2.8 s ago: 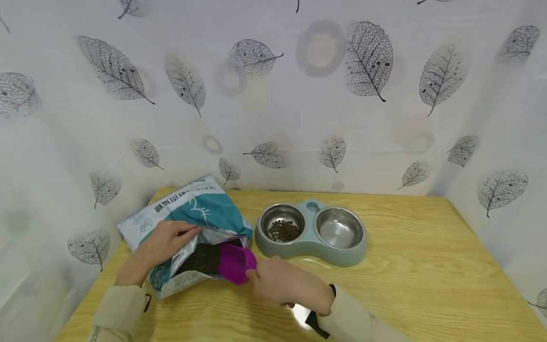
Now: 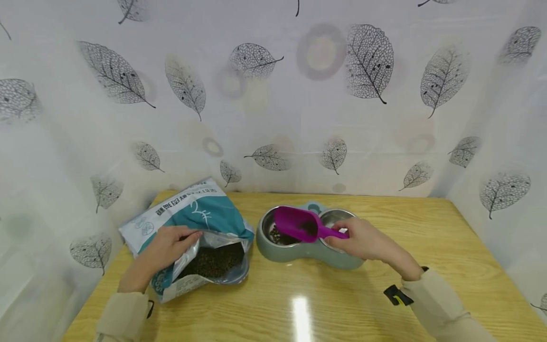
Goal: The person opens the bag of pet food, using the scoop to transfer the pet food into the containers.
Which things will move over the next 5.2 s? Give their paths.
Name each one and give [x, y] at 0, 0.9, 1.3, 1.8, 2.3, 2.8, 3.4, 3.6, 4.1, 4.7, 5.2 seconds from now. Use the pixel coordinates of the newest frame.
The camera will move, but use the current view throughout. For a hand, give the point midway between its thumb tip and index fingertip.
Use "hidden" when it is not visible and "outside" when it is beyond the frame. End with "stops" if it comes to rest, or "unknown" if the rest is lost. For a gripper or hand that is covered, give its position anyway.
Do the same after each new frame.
purple plastic scoop: [302, 226] [303, 214] [300, 215] [269, 258] [251, 268] [240, 266] [234, 267] [235, 269] [246, 276] [265, 246] [291, 226]
right hand: [327, 243] [324, 235] [322, 236] [307, 273] [280, 287] [256, 284] [259, 281] [263, 283] [282, 289] [304, 268] [324, 250]

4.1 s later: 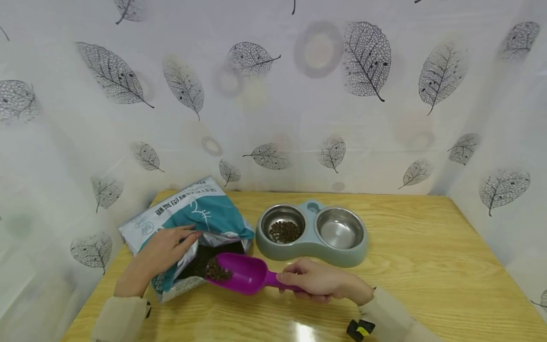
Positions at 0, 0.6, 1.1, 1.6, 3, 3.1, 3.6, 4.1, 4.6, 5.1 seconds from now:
purple plastic scoop: [244, 275] [263, 245] [289, 225] [299, 218] [297, 212] [296, 214] [278, 242] [260, 264] [247, 266] [233, 263]
right hand: [280, 287] [302, 266] [322, 249] [323, 238] [317, 237] [315, 238] [311, 262] [294, 280] [267, 287] [250, 276]

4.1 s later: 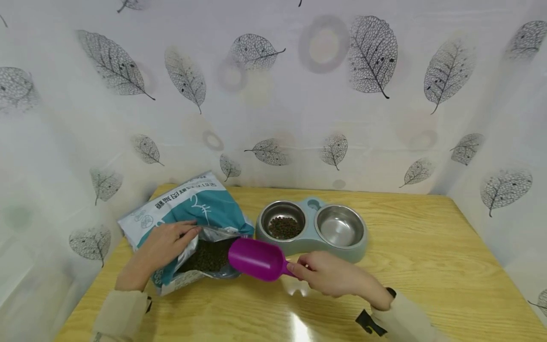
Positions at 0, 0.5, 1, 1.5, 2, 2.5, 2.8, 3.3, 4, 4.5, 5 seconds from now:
purple plastic scoop: [261, 260] [247, 262] [234, 259] [236, 262] [243, 265] [242, 263] [246, 256] [272, 230] [301, 209] [296, 207] [295, 204]
right hand: [295, 276] [268, 283] [250, 272] [267, 270] [276, 279] [279, 279] [285, 273] [311, 251] [324, 232] [318, 228] [318, 226]

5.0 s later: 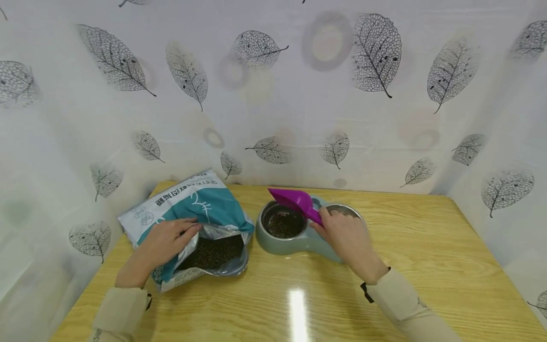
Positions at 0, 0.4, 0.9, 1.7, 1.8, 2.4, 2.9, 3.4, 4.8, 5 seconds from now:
purple plastic scoop: [296, 202] [293, 203] [285, 217] [256, 256] [255, 256] [242, 256] [230, 258] [237, 263] [282, 231] [295, 221]
right hand: [319, 225] [316, 224] [315, 241] [285, 274] [282, 275] [255, 285] [255, 271] [271, 276] [315, 249] [324, 241]

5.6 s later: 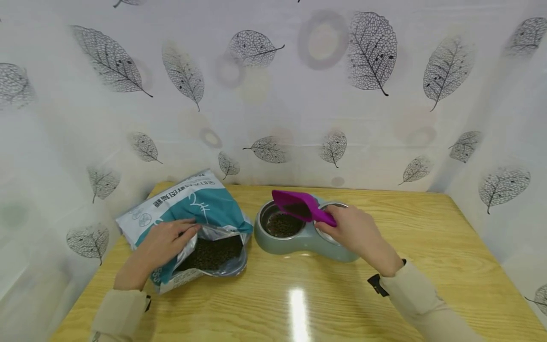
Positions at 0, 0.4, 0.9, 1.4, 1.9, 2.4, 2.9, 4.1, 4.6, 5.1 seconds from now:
purple plastic scoop: [302, 207] [298, 206] [294, 204] [282, 225] [256, 256] [240, 263] [233, 258] [233, 264] [236, 258] [243, 245]
right hand: [324, 227] [321, 227] [317, 226] [316, 245] [293, 271] [270, 276] [252, 277] [271, 278] [278, 272] [287, 264]

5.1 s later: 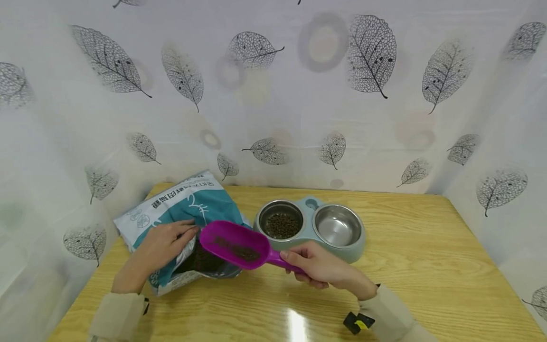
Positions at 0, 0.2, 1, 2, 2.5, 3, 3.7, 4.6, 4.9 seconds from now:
purple plastic scoop: [242, 247] [245, 244] [296, 212] [293, 204] [270, 238] [255, 260] [246, 264] [226, 260] [230, 263]
right hand: [286, 265] [289, 263] [322, 236] [317, 232] [311, 259] [297, 275] [275, 279] [256, 265] [267, 273]

